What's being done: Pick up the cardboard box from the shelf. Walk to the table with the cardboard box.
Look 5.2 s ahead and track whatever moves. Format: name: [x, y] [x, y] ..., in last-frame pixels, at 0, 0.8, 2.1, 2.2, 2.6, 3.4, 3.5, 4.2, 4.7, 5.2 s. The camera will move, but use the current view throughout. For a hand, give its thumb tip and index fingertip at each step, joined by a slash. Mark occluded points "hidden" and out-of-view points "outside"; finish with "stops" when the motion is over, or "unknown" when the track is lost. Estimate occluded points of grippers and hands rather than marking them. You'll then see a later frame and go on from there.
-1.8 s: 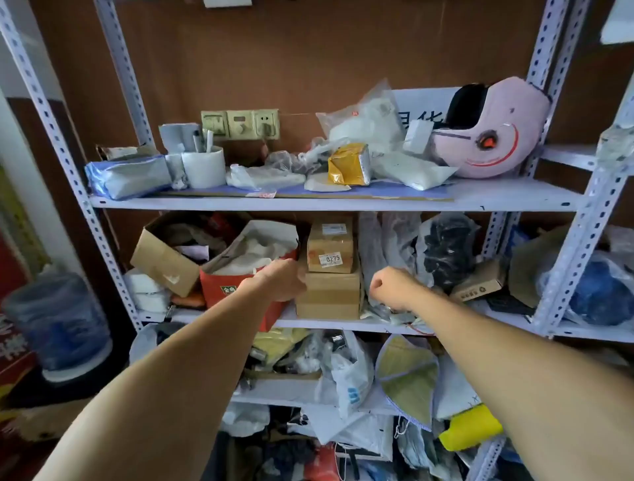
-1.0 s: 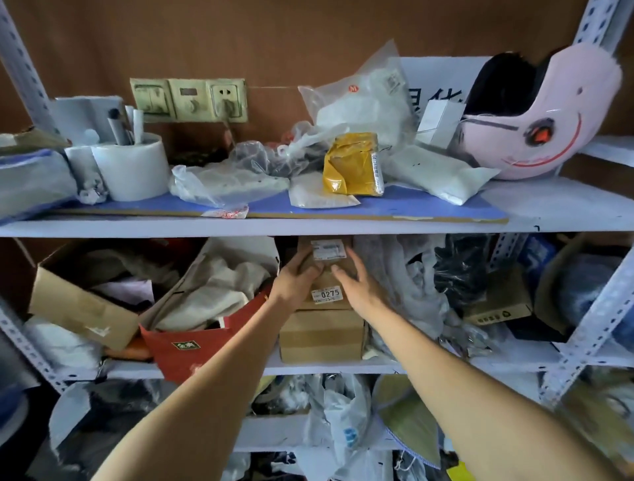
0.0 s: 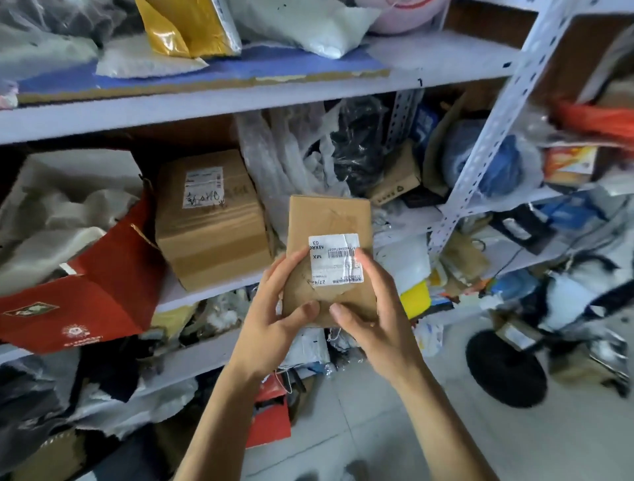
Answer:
small sealed cardboard box with white label: [330, 258] outside hidden hidden hidden hidden hidden hidden hidden hidden
left hand: [314, 306]/[311, 250] outside unknown
right hand: [334, 303]/[354, 250] outside unknown

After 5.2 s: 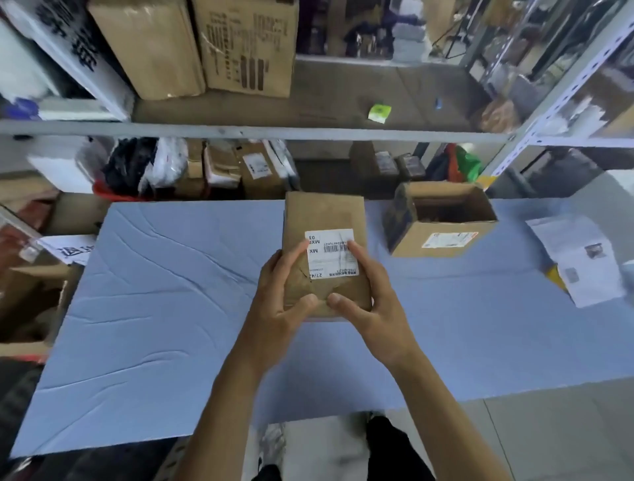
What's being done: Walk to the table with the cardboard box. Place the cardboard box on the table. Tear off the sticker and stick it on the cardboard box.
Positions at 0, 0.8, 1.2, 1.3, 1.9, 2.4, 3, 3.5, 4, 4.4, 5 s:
small sealed cardboard box with white label: [326, 254] [330, 296] [325, 316] [321, 319] [299, 307] [290, 303] stops
yellow and red fragile sticker: hidden [362, 285] [362, 285] [362, 285] [362, 285] [362, 285] [360, 285] [378, 306] [354, 351] [352, 359] [358, 353]
left hand: [313, 295]/[311, 240] [328, 325]/[320, 293] [353, 351]/[331, 325] [360, 359]/[326, 330] [293, 338]/[277, 313] [287, 344]/[278, 329] [369, 310]/[358, 292] [368, 314]/[357, 296] [351, 355]/[347, 352] [344, 353]/[351, 356] [359, 356]/[356, 358]
right hand: [332, 296]/[347, 243] [343, 324]/[343, 287] [333, 334]/[331, 299] [330, 338]/[329, 303] [315, 323]/[317, 289] [333, 324]/[343, 290] [363, 284]/[369, 282] [381, 306]/[382, 310] [361, 347]/[364, 351] [359, 351]/[360, 355] [361, 351]/[359, 360]

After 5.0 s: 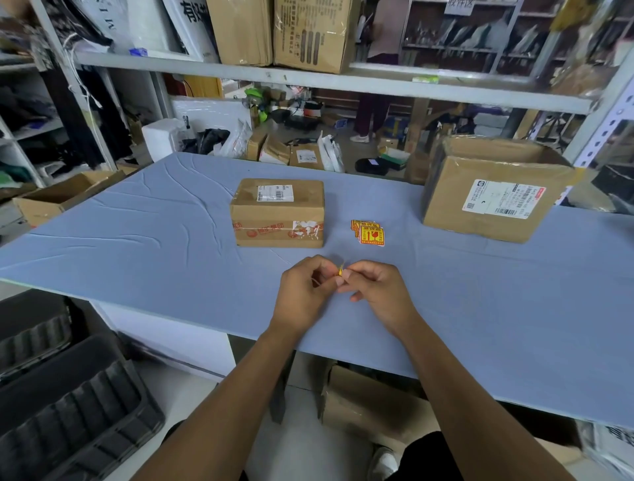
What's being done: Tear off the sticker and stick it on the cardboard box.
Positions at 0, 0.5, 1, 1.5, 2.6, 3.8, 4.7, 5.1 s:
yellow and red fragile sticker: [341, 272] [340, 273] [341, 273] [333, 257] [334, 262] [311, 222] stops
left hand: [340, 276]/[336, 277] [338, 276]/[338, 278] [339, 276]/[341, 277] [312, 263]/[322, 264] [310, 253]/[317, 256] [303, 212]/[289, 222] [303, 214]/[270, 196] [304, 215]/[271, 196]
right hand: [345, 270]/[338, 275] [347, 274]/[338, 276] [348, 275]/[339, 278] [367, 275]/[361, 279] [350, 262]/[348, 263] [319, 219]/[331, 234] [312, 217]/[321, 201] [314, 211]/[321, 203]

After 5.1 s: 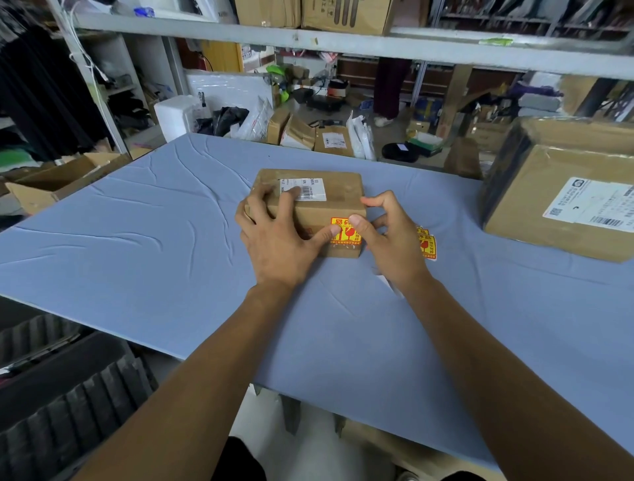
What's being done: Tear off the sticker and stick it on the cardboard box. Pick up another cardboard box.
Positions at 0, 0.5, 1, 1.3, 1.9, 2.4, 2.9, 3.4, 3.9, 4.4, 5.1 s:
white sticker backing paper: [385, 282] [385, 282] [385, 282] [389, 292] [404, 326] [405, 328] [412, 322] [508, 282] hidden hidden hidden
left hand: [339, 220]/[296, 193] [338, 240]/[293, 195] [349, 275]/[330, 233] [379, 296]/[387, 298] [398, 315]/[400, 316] [405, 325]/[407, 322] [404, 331]/[418, 327] [494, 279]/[500, 291] outside/[615, 73] [502, 141]/[504, 134] [275, 231]/[281, 174]
right hand: [352, 216]/[360, 204] [338, 241]/[363, 203] [397, 262]/[408, 235] [391, 300]/[390, 301] [411, 333]/[402, 326] [409, 332]/[404, 333] [418, 327]/[419, 327] [539, 286]/[548, 310] outside [620, 139]/[623, 152] [347, 228]/[353, 179]

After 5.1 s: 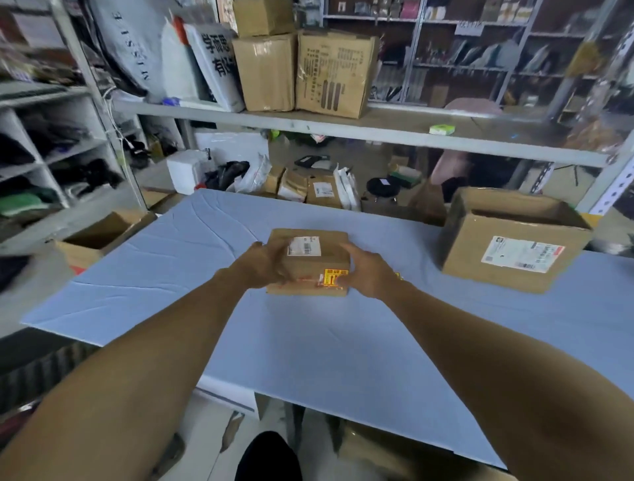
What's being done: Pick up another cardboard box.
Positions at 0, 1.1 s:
small sealed cardboard box with white label: [308, 261] [412, 331]
yellow and red fragile sticker: [335, 278] [453, 363]
left hand: [285, 283]/[287, 239] [394, 353]/[389, 314]
right hand: [337, 279]/[340, 242] [467, 359]/[460, 315]

